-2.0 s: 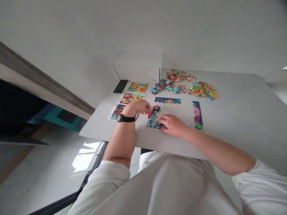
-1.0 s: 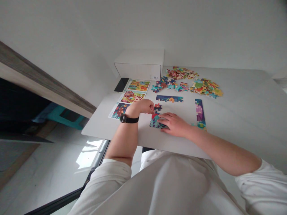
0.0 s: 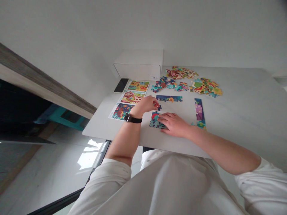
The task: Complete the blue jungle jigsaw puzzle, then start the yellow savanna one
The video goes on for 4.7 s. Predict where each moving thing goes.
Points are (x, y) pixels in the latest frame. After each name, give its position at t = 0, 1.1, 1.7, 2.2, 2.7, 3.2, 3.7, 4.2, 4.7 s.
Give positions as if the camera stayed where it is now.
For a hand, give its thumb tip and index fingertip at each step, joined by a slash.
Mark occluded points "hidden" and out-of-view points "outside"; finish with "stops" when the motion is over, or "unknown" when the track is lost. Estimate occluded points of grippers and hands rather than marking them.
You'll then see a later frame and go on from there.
left hand: (156, 109)/(156, 105) (155, 108)/(155, 107) (154, 111)/(155, 107) (156, 110)/(155, 107) (153, 114)/(154, 107) (158, 125)/(164, 110) (158, 126)/(166, 113) (166, 102)/(163, 104) (162, 89)/(162, 87)
right hand: (161, 130)/(157, 121) (161, 130)/(157, 121) (161, 130)/(157, 121) (161, 130)/(157, 121) (162, 129)/(157, 120) (181, 123)/(177, 116) (177, 132)/(174, 125) (185, 114)/(181, 110) (185, 97)/(183, 95)

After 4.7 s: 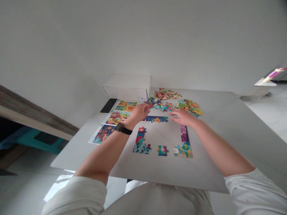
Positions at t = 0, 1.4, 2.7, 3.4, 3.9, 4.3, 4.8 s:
green and orange puzzle piece: hidden (168, 126) (170, 142) (156, 148) (155, 148) (155, 149) (157, 149)
left hand: (149, 111)/(149, 109) (163, 132)/(166, 124) (145, 152)/(147, 145) (145, 151)/(149, 146) (145, 151)/(149, 145) (145, 154)/(153, 149) (149, 157)/(155, 153)
right hand: (171, 118)/(169, 116) (181, 129)/(178, 123) (175, 147)/(171, 144) (159, 152)/(155, 151) (160, 152)/(156, 150) (160, 153)/(156, 151) (166, 154)/(162, 149)

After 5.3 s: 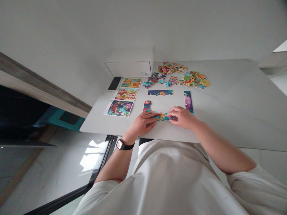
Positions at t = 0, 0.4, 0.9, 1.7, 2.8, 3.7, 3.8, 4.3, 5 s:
left hand: (155, 123)/(160, 120) (155, 124)/(159, 120) (154, 124)/(159, 121) (153, 122)/(158, 120) (147, 95)/(148, 91) (144, 93)/(145, 91) (143, 92)/(144, 90) (141, 89)/(139, 91) (147, 91)/(148, 87)
right hand: (170, 120)/(166, 117) (169, 120)/(166, 119) (187, 106)/(180, 102) (186, 121)/(182, 120) (174, 95)/(171, 94) (170, 93)/(168, 93) (170, 92)/(168, 92) (167, 84)/(166, 83) (155, 85)/(153, 81)

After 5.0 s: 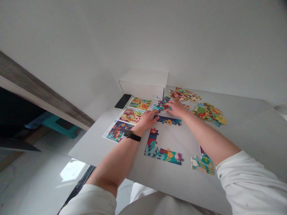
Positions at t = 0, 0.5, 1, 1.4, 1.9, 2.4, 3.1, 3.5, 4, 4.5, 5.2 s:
dark blue puzzle piece: hidden hidden hidden (167, 104) (163, 102) (177, 112) (183, 133) (178, 128) (176, 126) (177, 125) (158, 120)
left hand: (157, 117)/(159, 112) (157, 116)/(157, 109) (157, 116)/(159, 110) (157, 115)/(158, 110) (157, 115)/(158, 111) (160, 115)/(161, 111) (179, 139)/(182, 131) (174, 132)/(175, 126) (172, 131)/(172, 126) (158, 115)/(159, 111) (155, 117)/(152, 122)
right hand: (166, 110)/(164, 105) (166, 105)/(163, 103) (164, 103)/(163, 102) (165, 104)/(165, 103) (164, 105)/(164, 102) (176, 109)/(174, 106) (180, 131)/(181, 123) (186, 123)/(183, 123) (180, 133)/(180, 129) (182, 132)/(180, 129) (162, 125)/(159, 122)

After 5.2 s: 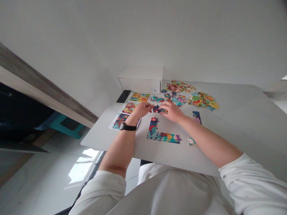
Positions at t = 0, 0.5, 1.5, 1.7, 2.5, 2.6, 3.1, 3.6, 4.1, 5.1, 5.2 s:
left hand: (154, 106)/(151, 111) (153, 115)/(152, 114) (153, 116)/(152, 114) (153, 116)/(152, 114) (153, 116)/(153, 113) (153, 116)/(153, 113) (151, 110)/(154, 107) (152, 110)/(155, 106) (154, 111)/(156, 109) (155, 116)/(157, 112) (155, 117)/(158, 112)
right hand: (160, 113)/(158, 110) (158, 117)/(156, 115) (159, 117)/(156, 117) (159, 118)/(156, 117) (159, 120)/(156, 119) (159, 120)/(156, 119) (166, 112)/(164, 111) stops

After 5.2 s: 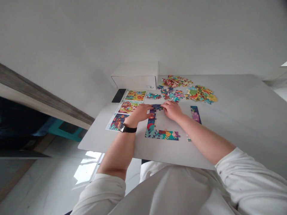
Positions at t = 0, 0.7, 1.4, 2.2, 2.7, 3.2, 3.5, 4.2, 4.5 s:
multicolored puzzle piece: hidden hidden hidden hidden hidden hidden (160, 87) (160, 85) (170, 80)
left hand: (153, 114)/(155, 109) (154, 113)/(155, 110) (151, 112)/(153, 106) (151, 115)/(152, 108) (152, 118)/(153, 109) (155, 112)/(156, 111) (154, 107)/(155, 109) (148, 102)/(150, 104) (149, 102)/(150, 104)
right hand: (165, 109)/(160, 107) (164, 110)/(160, 108) (163, 110)/(160, 108) (161, 111)/(159, 108) (157, 112)/(155, 110) (163, 114)/(159, 111) (166, 95)/(164, 94) (160, 89)/(160, 84) (167, 84)/(167, 81)

